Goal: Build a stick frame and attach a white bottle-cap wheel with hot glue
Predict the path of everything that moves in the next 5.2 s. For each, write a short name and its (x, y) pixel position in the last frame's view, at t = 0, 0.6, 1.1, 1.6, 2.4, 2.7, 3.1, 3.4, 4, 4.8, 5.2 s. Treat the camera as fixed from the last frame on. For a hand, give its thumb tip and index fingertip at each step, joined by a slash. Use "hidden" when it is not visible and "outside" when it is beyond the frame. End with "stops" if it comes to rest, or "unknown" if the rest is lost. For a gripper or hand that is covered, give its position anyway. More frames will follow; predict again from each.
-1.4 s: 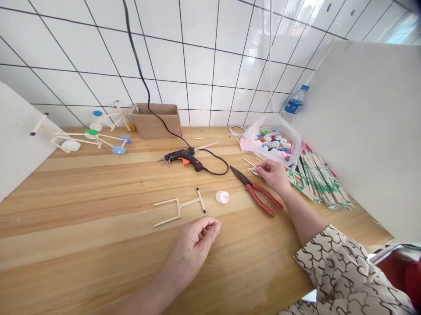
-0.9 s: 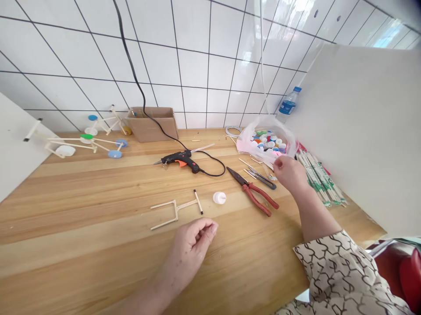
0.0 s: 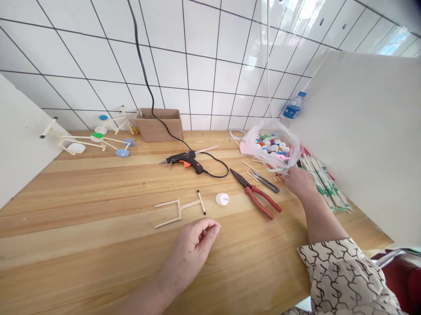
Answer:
pair of wooden chopsticks: hidden hidden (259, 178) (191, 226) (192, 222) (195, 222) (201, 220) (199, 217) (218, 243) (184, 208) (190, 200)
green-printed clear chopstick wrapper: hidden hidden (255, 176) (173, 244) (179, 233) (191, 237) (201, 240) (198, 235) (229, 269) (239, 249) (259, 230)
left hand: (221, 227)/(221, 240) (217, 224)/(218, 238) (212, 218)/(215, 217) (173, 195)/(179, 201) (168, 194)/(178, 201) (184, 207)/(194, 211) (202, 216)/(209, 223) (197, 211)/(200, 210) (199, 211)/(202, 218) (157, 188)/(154, 193) (156, 186)/(154, 190)
right hand: (287, 178)/(287, 177) (302, 175)/(297, 172) (260, 181)/(259, 179) (200, 238)/(202, 246) (208, 236)/(214, 251) (209, 235)/(216, 252) (211, 236)/(214, 249) (210, 232)/(213, 246) (210, 232)/(209, 245) (213, 227)/(221, 242) (234, 211)/(240, 223)

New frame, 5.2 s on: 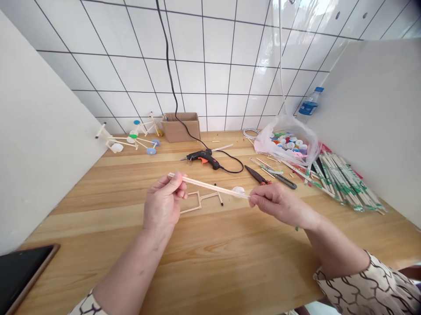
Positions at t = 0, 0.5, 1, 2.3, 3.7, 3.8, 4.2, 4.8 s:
pair of wooden chopsticks: (210, 186) (205, 185) (233, 219) (257, 196) (261, 193) (270, 196) (284, 243) (257, 187)
green-printed clear chopstick wrapper: (276, 210) (295, 184) (292, 181) stops
left hand: (183, 173)/(180, 177) (180, 170)/(178, 175) (217, 194)/(216, 205) (223, 199)/(227, 206) (230, 204)/(230, 215) (231, 205)/(231, 216) (233, 203)/(231, 219) (232, 204)/(234, 216)
right hand: (252, 199)/(257, 211) (287, 167)/(288, 169) (233, 223)/(233, 226) (246, 208)/(245, 213) (249, 204)/(247, 209) (251, 204)/(248, 209) (248, 225)/(237, 225) (251, 189)/(251, 194)

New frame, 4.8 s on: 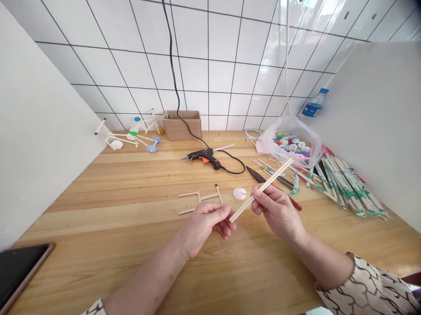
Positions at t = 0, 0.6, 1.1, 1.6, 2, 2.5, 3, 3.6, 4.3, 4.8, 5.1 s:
pair of wooden chopsticks: (261, 190) (257, 193) (255, 196) (253, 199) (249, 200) (255, 215) (253, 202) (239, 214) (232, 225) (227, 257) (228, 250)
left hand: (234, 207)/(236, 219) (240, 217)/(237, 227) (242, 219)/(242, 228) (243, 219)/(246, 237) (229, 214)/(228, 227) (224, 221)/(229, 227) (227, 213)/(231, 193) (237, 213)/(240, 213) (233, 215)/(240, 221) (239, 243)/(235, 263) (244, 236)/(240, 255)
right hand: (255, 191)/(253, 197) (251, 192)/(250, 197) (247, 199)/(245, 203) (241, 210)/(242, 218) (244, 216)/(245, 227) (246, 220)/(240, 224) (253, 202)/(249, 215) (238, 212)/(235, 227) (237, 218)/(235, 228) (253, 216)/(243, 216) (251, 208)/(246, 217)

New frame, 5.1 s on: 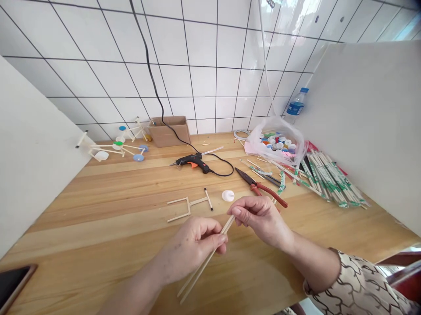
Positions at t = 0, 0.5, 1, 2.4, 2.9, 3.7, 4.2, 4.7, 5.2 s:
pair of wooden chopsticks: (210, 254) (214, 226) (215, 218) (201, 205) (187, 195) (188, 196) (205, 207) stops
red-handled pliers: (257, 186) (257, 186) (257, 186) (265, 172) (236, 200) (231, 213) (228, 218) stops
left hand: (228, 238)/(224, 257) (226, 220)/(224, 236) (219, 216)/(222, 229) (208, 203)/(211, 210) (192, 194)/(197, 200) (191, 194)/(197, 201) (206, 205)/(205, 223) (208, 207)/(207, 225) (210, 207)/(211, 220)
right hand: (231, 210)/(229, 219) (240, 192)/(236, 199) (248, 181)/(241, 187) (262, 181)/(258, 176) (245, 222)/(233, 213) (240, 240)/(228, 224) (241, 243)/(225, 231) (243, 241)/(232, 240) (236, 230)/(243, 240)

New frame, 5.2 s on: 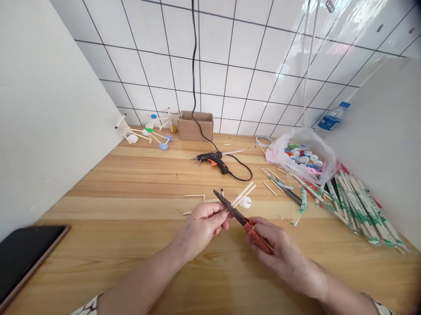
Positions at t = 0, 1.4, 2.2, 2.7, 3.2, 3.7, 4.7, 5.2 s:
pair of wooden chopsticks: (227, 211) (207, 192) (231, 223) (238, 233) (240, 235) (239, 233) (240, 232) (238, 227)
red-handled pliers: (250, 227) (254, 222) (249, 245) stops
left hand: (231, 212)/(230, 225) (216, 196)/(214, 203) (235, 221)/(234, 235) (245, 233)/(240, 249) (243, 236)/(240, 252) (242, 234)/(239, 251) (241, 233)/(236, 250) (237, 227)/(232, 245)
right hand: (253, 241)/(262, 255) (262, 246)/(257, 244) (271, 213)/(263, 211) (278, 215)/(266, 218) (280, 222)/(271, 225) (281, 216)/(269, 223) (278, 217)/(270, 224) (279, 213)/(263, 216)

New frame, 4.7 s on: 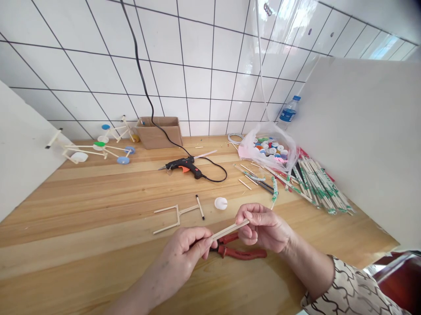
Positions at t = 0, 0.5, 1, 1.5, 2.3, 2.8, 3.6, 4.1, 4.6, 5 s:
pair of wooden chopsticks: (212, 238) (210, 234) (210, 235) (208, 236) (202, 225) (193, 216) (182, 196) (195, 203) (209, 213) (212, 214)
red-handled pliers: (224, 249) (224, 249) (224, 249) (224, 249) (224, 249) (225, 246) (229, 213) (232, 217) (228, 223) (230, 225)
left hand: (215, 238)/(213, 257) (211, 233)/(208, 254) (211, 234)/(206, 255) (211, 234)/(205, 255) (206, 227)/(204, 243) (199, 218)/(199, 226) (187, 195)/(192, 201) (199, 203)/(201, 215) (210, 213)/(212, 229) (211, 214)/(211, 232)
right hand: (246, 214)/(240, 223) (247, 210)/(234, 216) (244, 214)/(236, 218) (239, 213)/(232, 215) (236, 215)/(231, 212) (234, 252)/(231, 252) (237, 230)/(227, 227) (235, 240)/(227, 232) (236, 245)/(226, 240) (239, 240)/(241, 248)

